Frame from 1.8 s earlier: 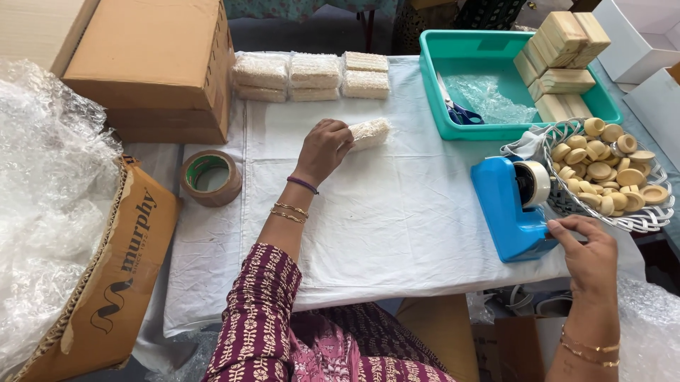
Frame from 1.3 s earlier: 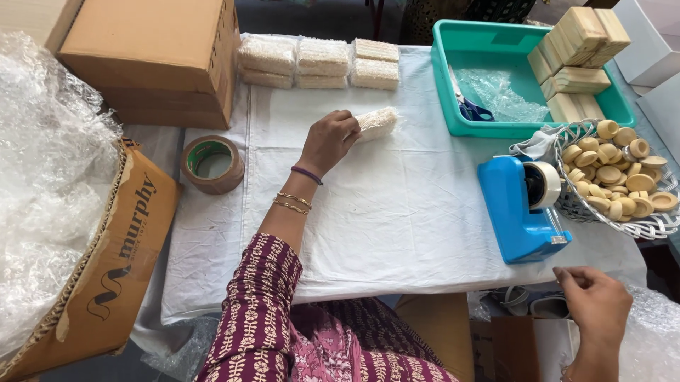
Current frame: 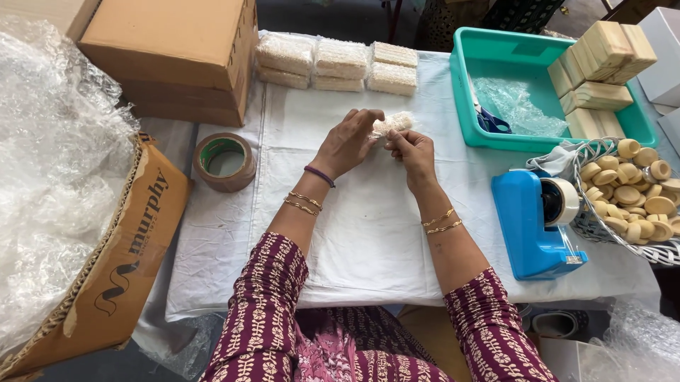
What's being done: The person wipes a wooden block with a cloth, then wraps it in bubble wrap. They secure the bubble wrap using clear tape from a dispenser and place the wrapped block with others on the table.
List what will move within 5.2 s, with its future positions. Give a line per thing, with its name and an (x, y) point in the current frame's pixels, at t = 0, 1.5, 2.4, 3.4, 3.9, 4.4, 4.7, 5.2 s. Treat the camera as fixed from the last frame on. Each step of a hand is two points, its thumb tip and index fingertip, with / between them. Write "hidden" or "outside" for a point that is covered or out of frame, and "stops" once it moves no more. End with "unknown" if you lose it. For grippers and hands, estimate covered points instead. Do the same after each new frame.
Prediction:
bubble-wrapped wooden block: (389, 127) (385, 126) (387, 126) (386, 122) (387, 121) (379, 113) (398, 113) (395, 122)
left hand: (373, 140)/(383, 116) (371, 140)/(370, 126) (371, 136)/(368, 136) (374, 135)/(364, 135) (371, 137)/(375, 126) (365, 132)/(370, 105) (374, 132)/(365, 100) (394, 132)/(391, 101)
right hand: (390, 131)/(388, 138) (552, 213)/(565, 214) (585, 271)/(586, 270) (380, 127)/(393, 129) (377, 128)/(391, 139) (380, 137)/(396, 140) (405, 125)/(410, 104) (388, 138)/(400, 117)

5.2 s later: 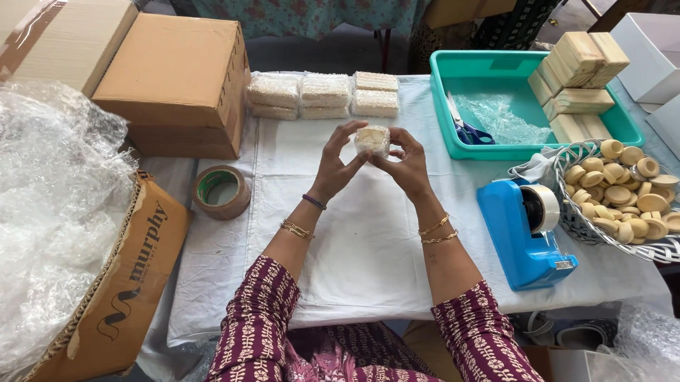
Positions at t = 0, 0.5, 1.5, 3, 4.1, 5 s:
bubble-wrapped wooden block: (372, 142) (368, 150) (373, 153) (373, 151) (371, 155) (371, 157)
left hand: (372, 152)/(366, 123) (358, 140)/(366, 139) (372, 146)/(379, 140) (368, 146)/(359, 138) (372, 152)/(370, 134) (355, 141)/(354, 118)
right hand: (367, 158)/(377, 137) (364, 164)/(368, 134) (378, 141)/(376, 138) (377, 141)/(388, 134) (384, 152)/(377, 140) (379, 148)/(378, 141)

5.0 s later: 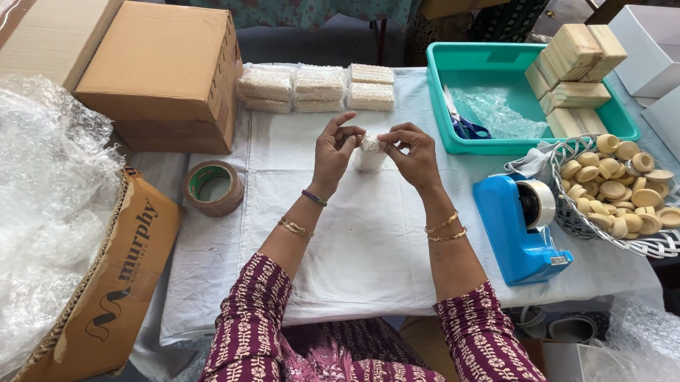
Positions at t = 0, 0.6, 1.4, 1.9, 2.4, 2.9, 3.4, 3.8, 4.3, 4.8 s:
left hand: (354, 136)/(354, 113) (374, 147)/(368, 130) (373, 145)/(374, 135) (376, 145)/(378, 135) (377, 147)/(379, 137) (378, 149)/(380, 139) (377, 151)/(381, 139) (380, 150)/(380, 141) (380, 149)/(384, 131) (381, 148)/(380, 119)
right hand: (379, 144)/(378, 137) (379, 147)/(373, 139) (438, 157)/(436, 142) (553, 238)/(553, 238) (562, 274)/(561, 275) (462, 221)/(460, 222) (388, 125)/(388, 128) (386, 134)/(399, 120) (386, 138)/(390, 129) (381, 167)/(398, 119)

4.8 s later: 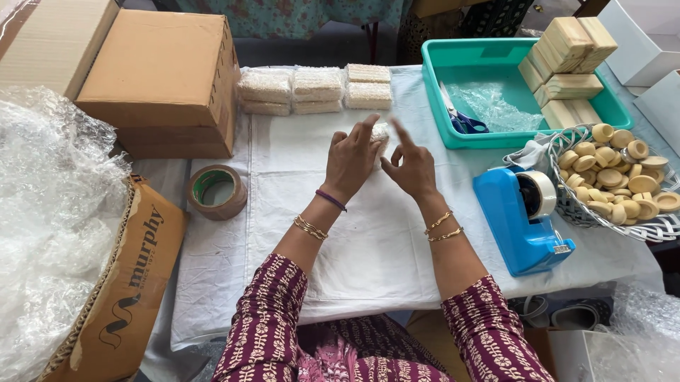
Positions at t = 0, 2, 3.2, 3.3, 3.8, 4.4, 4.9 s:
left hand: (379, 144)/(378, 116) (367, 145)/(358, 143) (377, 146)/(369, 129) stops
right hand: (379, 163)/(395, 116) (562, 327)/(535, 277) (602, 199)/(602, 199) (584, 217)/(589, 218) (589, 238)/(584, 245) (561, 281)/(565, 281) (389, 132)/(388, 134)

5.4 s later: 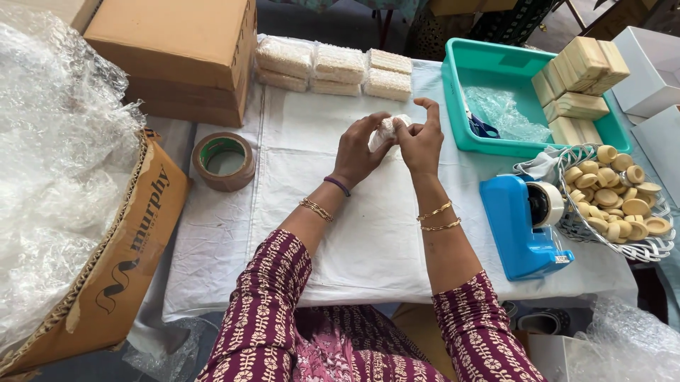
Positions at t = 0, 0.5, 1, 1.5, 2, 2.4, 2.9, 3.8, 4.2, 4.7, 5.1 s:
bubble-wrapped wooden block: (388, 133) (392, 132) (395, 120) (395, 138) (392, 145) (394, 147) (392, 143) (389, 150) stops
left hand: (396, 139)/(390, 114) (394, 140)/(394, 113) (378, 125)/(356, 91) (391, 136)/(399, 115) (392, 130)/(394, 127) (395, 146)/(399, 116) (393, 137)/(395, 107) (379, 130)/(384, 102) (387, 137)/(395, 134) (391, 148)/(388, 142) (392, 141)/(388, 115)
right hand: (395, 120)/(414, 102) (393, 133)/(419, 115) (402, 142)/(426, 111) (395, 151)/(415, 114) (377, 162)/(387, 127) (394, 139)/(395, 122) (400, 139)/(406, 117) (403, 138)/(405, 137) (401, 141)/(402, 136) (404, 143)/(400, 136) (399, 146)/(397, 129)

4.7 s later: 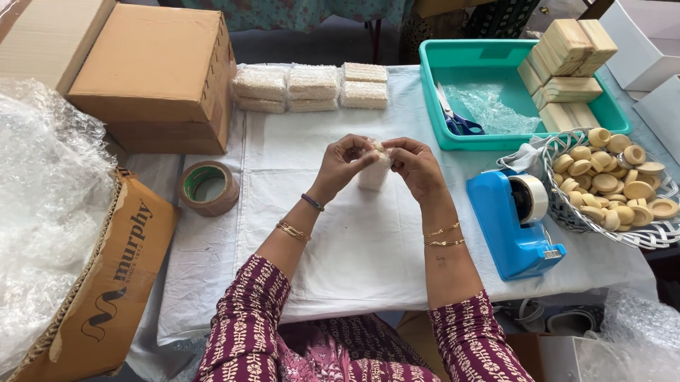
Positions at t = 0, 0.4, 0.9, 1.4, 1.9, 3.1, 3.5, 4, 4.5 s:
left hand: (376, 158)/(373, 153) (374, 152)/(369, 126) (367, 147)/(371, 143) (373, 151)/(373, 149) (378, 151)/(379, 147) (375, 158)/(375, 158) (379, 156)/(367, 139) (373, 153)/(376, 140) (377, 156)/(378, 137)
right hand: (390, 152)/(385, 146) (382, 157)/(379, 140) (387, 152)/(383, 144) (382, 149)/(376, 146) (387, 152)/(393, 135) (369, 166)/(373, 151) (365, 171)/(374, 145) (371, 167)/(385, 133) (390, 156)/(392, 144)

